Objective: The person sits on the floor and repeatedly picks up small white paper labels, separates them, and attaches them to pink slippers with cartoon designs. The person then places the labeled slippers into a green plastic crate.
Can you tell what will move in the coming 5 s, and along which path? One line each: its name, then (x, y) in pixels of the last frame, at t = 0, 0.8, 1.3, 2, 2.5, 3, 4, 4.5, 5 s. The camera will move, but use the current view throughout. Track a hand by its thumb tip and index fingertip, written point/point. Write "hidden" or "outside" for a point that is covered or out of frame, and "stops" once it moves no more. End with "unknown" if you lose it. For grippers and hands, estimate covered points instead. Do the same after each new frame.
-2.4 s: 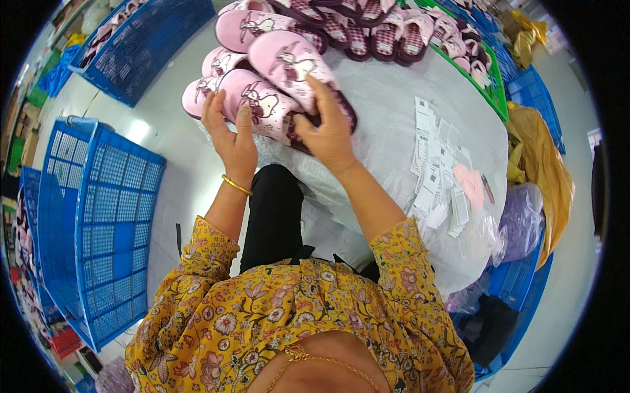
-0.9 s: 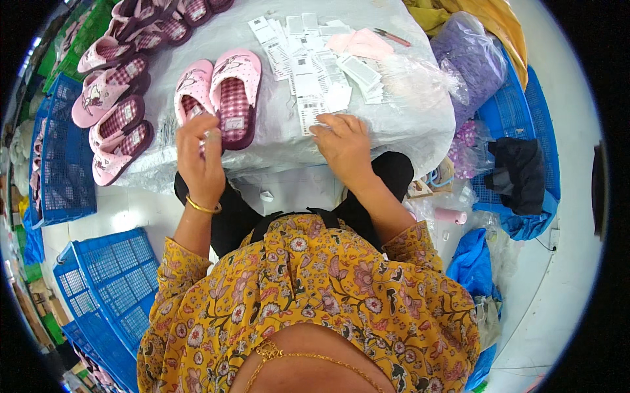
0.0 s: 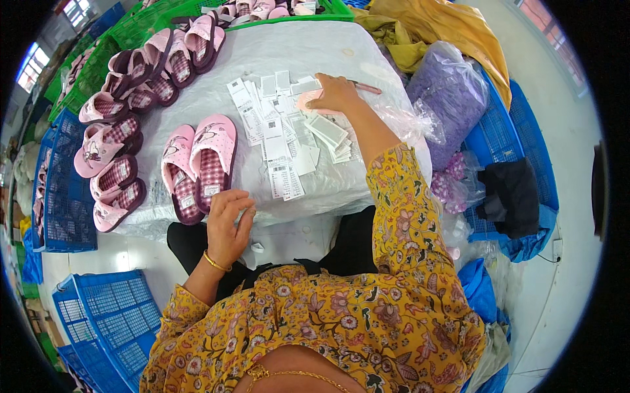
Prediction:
pink paper tag: (313, 99) (324, 78) (307, 172) (359, 115) (378, 137) (377, 131) (379, 154) (387, 161) (383, 174)
thin tag string: hidden hidden hidden (352, 151) (368, 166) (384, 182) (396, 193) (383, 190) (386, 196)
left hand: (251, 210)/(249, 203) (257, 184)/(254, 169) (302, 163)/(301, 164) (356, 108)/(354, 110) (379, 131)/(377, 129) (375, 124)/(372, 125) (376, 149)/(375, 149) (380, 153)/(381, 151) (374, 160)/(383, 163)
right hand: (312, 107)/(318, 79) (344, 70)/(344, 68) (350, 181)/(353, 172) (355, 160)/(355, 158) (309, 235)/(304, 229) (386, 181)/(386, 176) (398, 194)/(401, 183) (383, 189)/(383, 182) (390, 190)/(391, 186)

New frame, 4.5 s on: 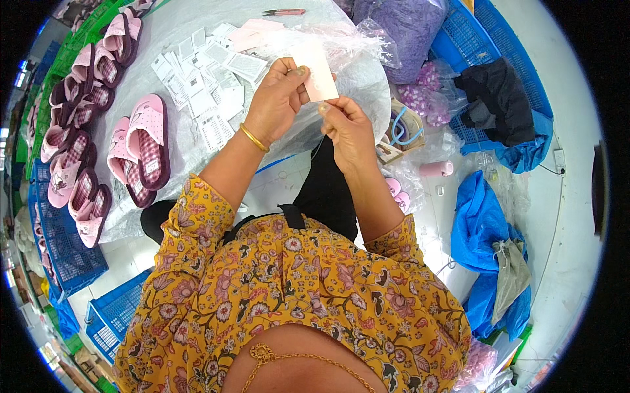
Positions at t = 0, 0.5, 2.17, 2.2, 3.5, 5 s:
pink paper tag: (317, 75) (314, 89) hidden hidden hidden hidden
white barcode label: (217, 134) (217, 134) (199, 125) (198, 127) (221, 193) (232, 162)
thin tag string: (324, 108) (330, 113) (276, 159) (274, 156) (233, 174) (252, 157)
left hand: (304, 69)/(307, 66) (295, 76)/(308, 77) (201, 152)/(201, 141) (199, 154)/(199, 143) (236, 180)/(232, 170) (236, 161)/(231, 157)
right hand: (323, 107)/(323, 99) (331, 106)/(333, 101) (275, 158)/(275, 154) (274, 156)/(274, 152) (235, 172)/(234, 164) (249, 159)/(253, 146)

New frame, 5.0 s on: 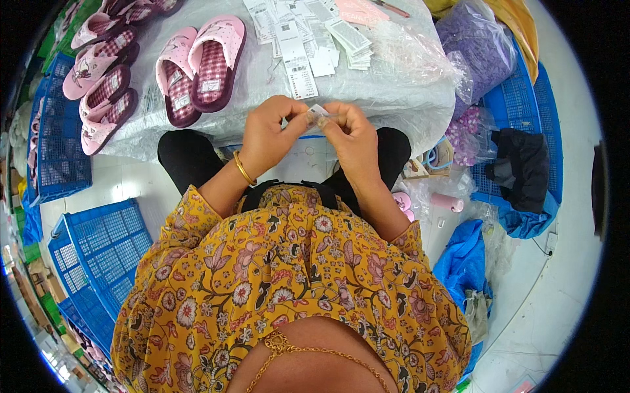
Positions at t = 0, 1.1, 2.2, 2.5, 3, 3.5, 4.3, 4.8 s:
white barcode label: (310, 118) (321, 141) (331, 123) (321, 111) (324, 95) (323, 105) (325, 139) (332, 136)
white text label: hidden hidden outside (318, 23) (331, 52) (328, 59) (313, 122) (326, 126)
thin tag string: (323, 122) (326, 130) (348, 130) (355, 75) (357, 78) (353, 83) (336, 123) (335, 123)
left hand: (307, 119)/(304, 112) (321, 122)/(320, 120) outside (294, 6)/(286, 8) (302, 37)/(296, 36) (300, 50)/(292, 45) (328, 115)/(327, 116) (330, 116)/(327, 111)
right hand: (321, 122)/(326, 112) (325, 131)/(327, 121) (347, 128)/(348, 124) (354, 78)/(357, 63) (355, 75)/(352, 64) (350, 81)/(349, 70) (336, 124)/(338, 119) (335, 125)/(339, 119)

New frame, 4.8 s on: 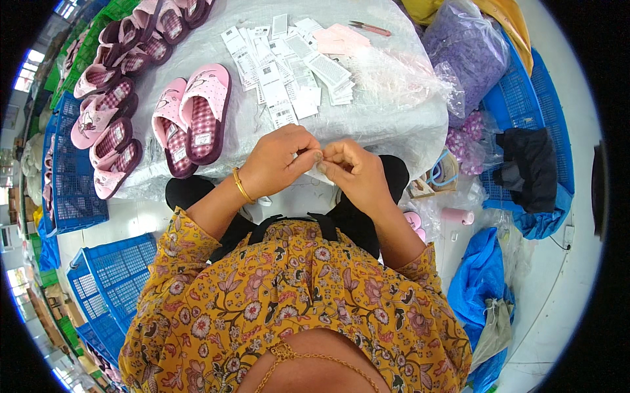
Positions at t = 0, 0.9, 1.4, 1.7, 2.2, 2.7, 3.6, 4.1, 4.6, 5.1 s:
pink cartoon slipper: (205, 112) (205, 112) (205, 112) (205, 112) (205, 112) (205, 112) (222, 106) (223, 104) (220, 103) (216, 103)
pink cartoon slipper: (173, 127) (173, 127) (173, 127) (173, 127) (173, 127) (173, 127) (189, 134) stops
white barcode label: (320, 175) hidden hidden hidden hidden hidden (214, 180) hidden hidden hidden
white text label: (313, 167) (320, 162) (319, 156) (321, 156) (310, 170) (287, 183) (223, 198) (232, 176) stops
white QR code label: (304, 98) (305, 98) (320, 122) (322, 131) (308, 155) (270, 172) (215, 180) hidden hidden hidden
thin tag string: (322, 162) (333, 138) (326, 134) (329, 133) (320, 153) (293, 163) (211, 111) (222, 124) (220, 122) (217, 117)
left hand: (315, 157)/(312, 152) (288, 95)/(287, 92) (305, 120)/(306, 113) (311, 131)/(315, 123) (309, 147)/(311, 148) (271, 160)/(270, 157) (202, 117)/(211, 104) (206, 111)/(212, 111) stops
right hand: (322, 164)/(325, 157) (330, 144)/(335, 131) (326, 136)/(330, 118) (328, 135)/(330, 126) (320, 156)/(325, 152) (292, 171)/(293, 165) (212, 119)/(215, 109) (222, 128)/(226, 113) (221, 126)/(227, 112) (220, 120)/(226, 110)

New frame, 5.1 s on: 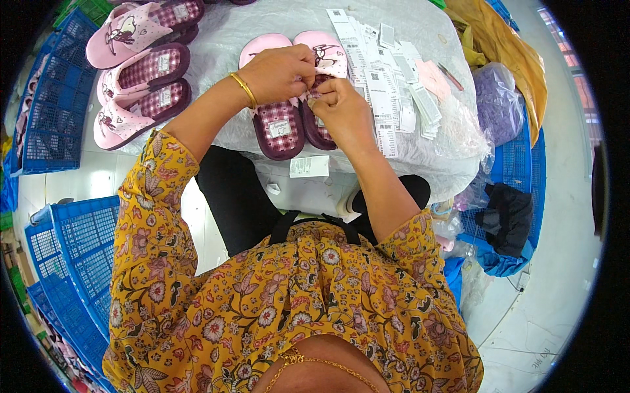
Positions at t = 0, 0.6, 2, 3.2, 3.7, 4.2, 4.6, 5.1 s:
pink paper tag: hidden (319, 178) (334, 172) (331, 174) (322, 160) (319, 147) (334, 141) (331, 136)
white text label: (309, 166) hidden (322, 179) (318, 177) (316, 169) (314, 160) (312, 152) (313, 147)
thin tag string: (311, 97) (309, 78) (304, 99) hidden hidden (339, 114) (324, 102) (322, 95)
left hand: (302, 86)/(303, 87) (301, 66)/(305, 60) (278, 94)/(299, 86) (282, 67)/(286, 61) (283, 70)/(286, 65) (298, 76)/(303, 72) (310, 81)/(314, 85) (319, 94)/(324, 91)
right hand: (315, 103)/(323, 94) (309, 87)/(309, 79) (305, 110)/(312, 93) (342, 168)/(340, 154) (330, 153)/(330, 150) (348, 126)/(353, 120) (334, 112)/(341, 98) (326, 100)/(338, 87)

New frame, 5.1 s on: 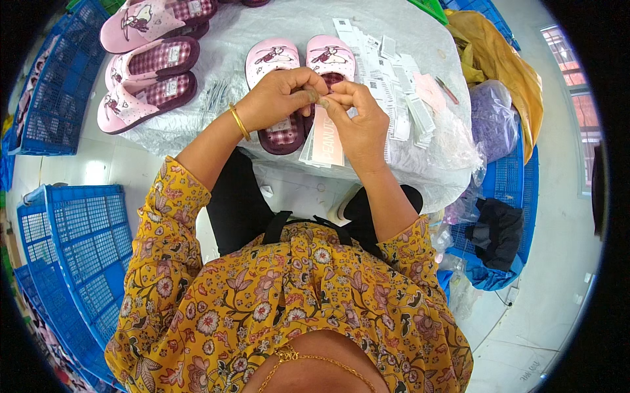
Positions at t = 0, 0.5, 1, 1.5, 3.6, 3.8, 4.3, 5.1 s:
pink paper tag: (328, 138) (326, 140) (322, 141) (285, 125) hidden hidden hidden hidden
pink cartoon slipper: (156, 21) (156, 21) (156, 21) (156, 21) (156, 21) (160, 21) (195, 7) (255, 97)
pink cartoon slipper: hidden hidden hidden hidden outside outside outside (316, 105)
left hand: (319, 97)/(324, 95) (313, 100)/(316, 93) (309, 107)/(309, 101) (241, 74)/(241, 71) (246, 81)/(241, 70) (248, 79)/(242, 70) (241, 70)/(228, 61) (222, 86)/(221, 77)
right hand: (326, 103)/(337, 92) (323, 108)/(329, 95) (320, 111)/(327, 99) (300, 96)/(317, 73) outside (189, 4)/outside outside (345, 99)/(352, 85)

